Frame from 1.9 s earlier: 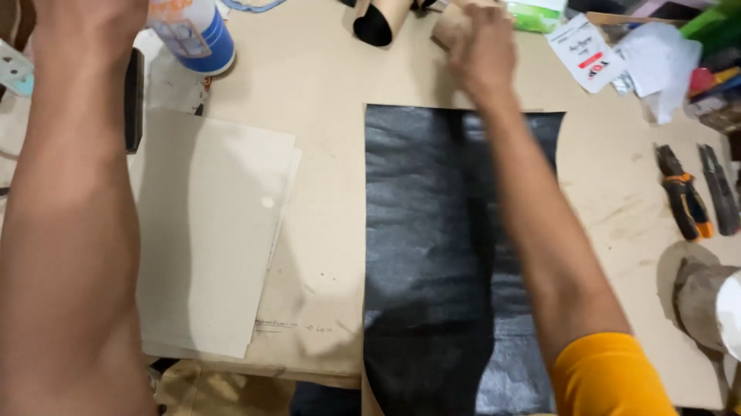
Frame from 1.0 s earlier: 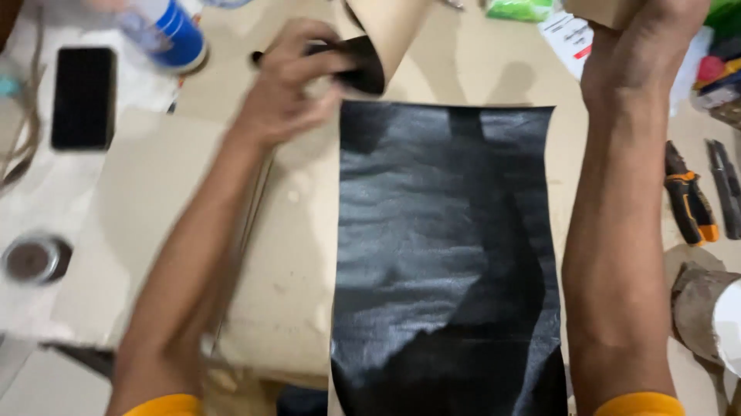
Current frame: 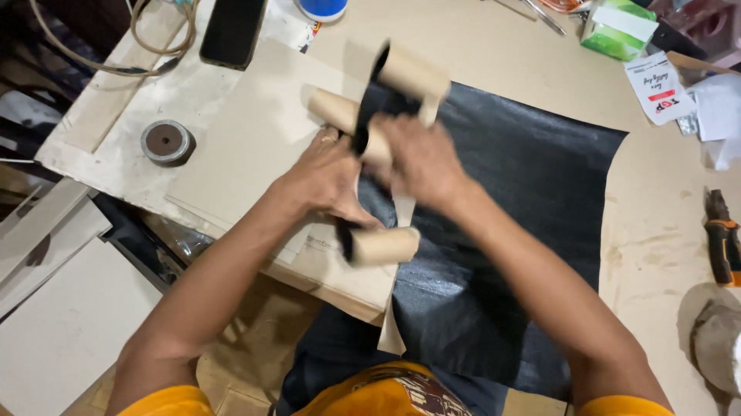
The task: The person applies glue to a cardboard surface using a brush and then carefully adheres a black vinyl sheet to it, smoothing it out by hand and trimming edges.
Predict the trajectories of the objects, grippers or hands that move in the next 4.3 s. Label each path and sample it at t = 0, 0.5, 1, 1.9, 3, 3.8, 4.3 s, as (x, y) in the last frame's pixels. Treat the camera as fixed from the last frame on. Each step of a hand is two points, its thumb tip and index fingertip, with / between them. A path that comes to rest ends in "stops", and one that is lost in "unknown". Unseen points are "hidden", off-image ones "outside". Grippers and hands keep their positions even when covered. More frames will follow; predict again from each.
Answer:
curled black vinyl strips with tan backing: (376, 162) (359, 200) (357, 189) (366, 195) (377, 190) (362, 204) (369, 188)
curled black vinyl strip with tan backing: (408, 81) (388, 159) (391, 142) hidden hidden hidden hidden
left hand: (383, 240)/(373, 147) (361, 180)/(384, 130) (367, 162)/(384, 129) (339, 138)/(352, 103) (375, 233)/(367, 224) (346, 290)/(344, 258) (347, 256)/(363, 228)
right hand: (379, 161)/(380, 119) (378, 203)/(378, 182) (379, 204)/(376, 174) (371, 319)/(363, 291) (373, 312)/(373, 290) (361, 276)/(355, 246) (359, 246)/(361, 226)

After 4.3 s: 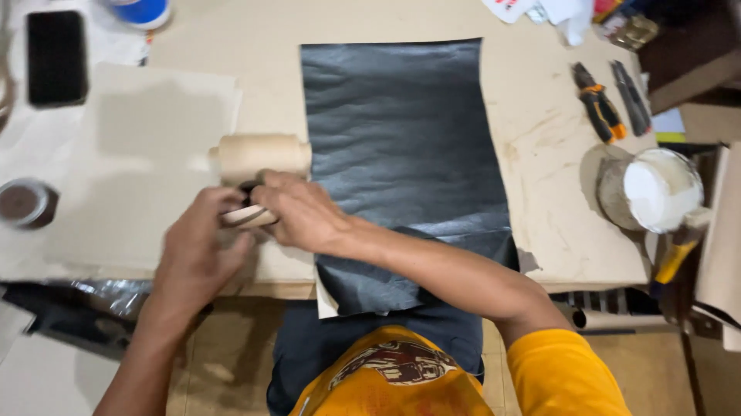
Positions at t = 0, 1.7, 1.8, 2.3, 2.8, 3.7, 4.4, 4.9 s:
curled black vinyl strips with tan backing: (262, 171) (233, 134) (191, 112) (143, 182) (220, 227) (156, 302) (150, 249) (202, 241)
curled black vinyl strip with tan backing: hidden hidden outside (305, 178) (258, 199) hidden hidden hidden
left hand: (251, 239)/(252, 207) (225, 197)/(232, 189) (193, 181)/(196, 184) (197, 215)/(197, 195) (284, 261)/(259, 250) (87, 325)/outside (142, 263)/(62, 277) (272, 338)/(315, 323)
right hand: (262, 226)/(256, 207) outside outside (332, 140)/(320, 143) (290, 197)/(264, 207) (278, 320)/(305, 321) (258, 279)/(259, 250) (247, 196)/(200, 177)

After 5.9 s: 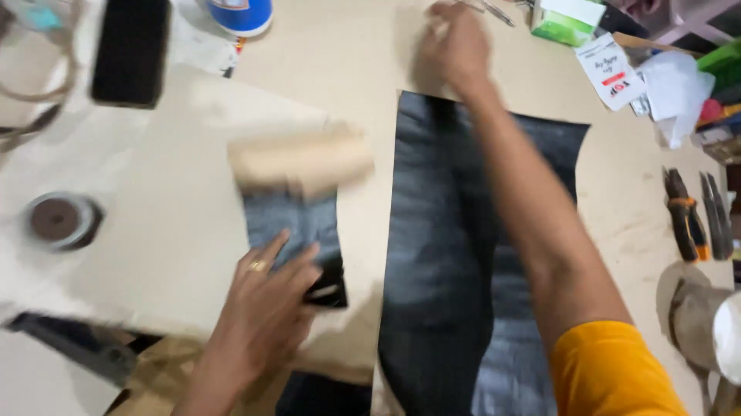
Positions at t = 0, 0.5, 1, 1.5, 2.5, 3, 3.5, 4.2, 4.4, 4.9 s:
curled black vinyl strips with tan backing: (299, 191) (294, 288) (283, 223) (309, 241) (311, 265) (286, 216) (284, 229) (294, 245) (292, 242) (311, 252)
curled black vinyl strip with tan backing: hidden hidden outside (341, 309) (395, 193) (332, 271) (326, 226) (330, 267) (320, 224) (313, 261)
left hand: (293, 313)/(311, 281) (294, 331)/(305, 307) (302, 320)/(304, 291) (326, 333)/(320, 306) (318, 322)/(317, 315) (323, 314)/(317, 295) (315, 324)/(324, 307) (307, 326)/(315, 317) (301, 342)/(315, 322) (316, 358)/(315, 330)

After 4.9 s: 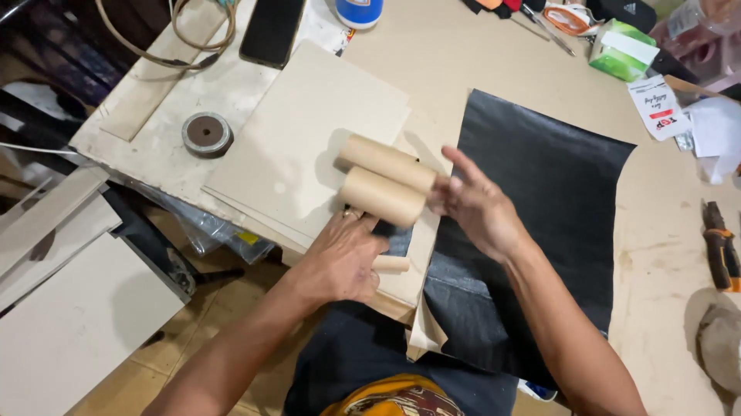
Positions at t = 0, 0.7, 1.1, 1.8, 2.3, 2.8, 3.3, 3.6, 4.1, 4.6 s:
curled black vinyl strips with tan backing: (384, 191) (402, 149) (416, 131) (433, 168) (402, 257) (411, 267) (385, 259) (367, 273) (375, 272) (320, 323)
left hand: (372, 278)/(373, 259) (377, 263)/(405, 196) (361, 198)/(385, 175) (396, 238)/(368, 184) (367, 274)/(401, 270) (347, 269)/(379, 247) (333, 313)/(366, 261) (322, 316)/(368, 269) (333, 322)/(321, 272) (354, 303)/(362, 303)
right hand: (449, 181)/(445, 150) (450, 109)/(475, 61) (461, 125)/(499, 70) (411, 230)/(417, 213) (398, 329)/(396, 302) (407, 361)/(397, 318) (392, 344)/(385, 316) (365, 342)/(355, 302) (369, 354)/(350, 316) (395, 363)/(388, 355)

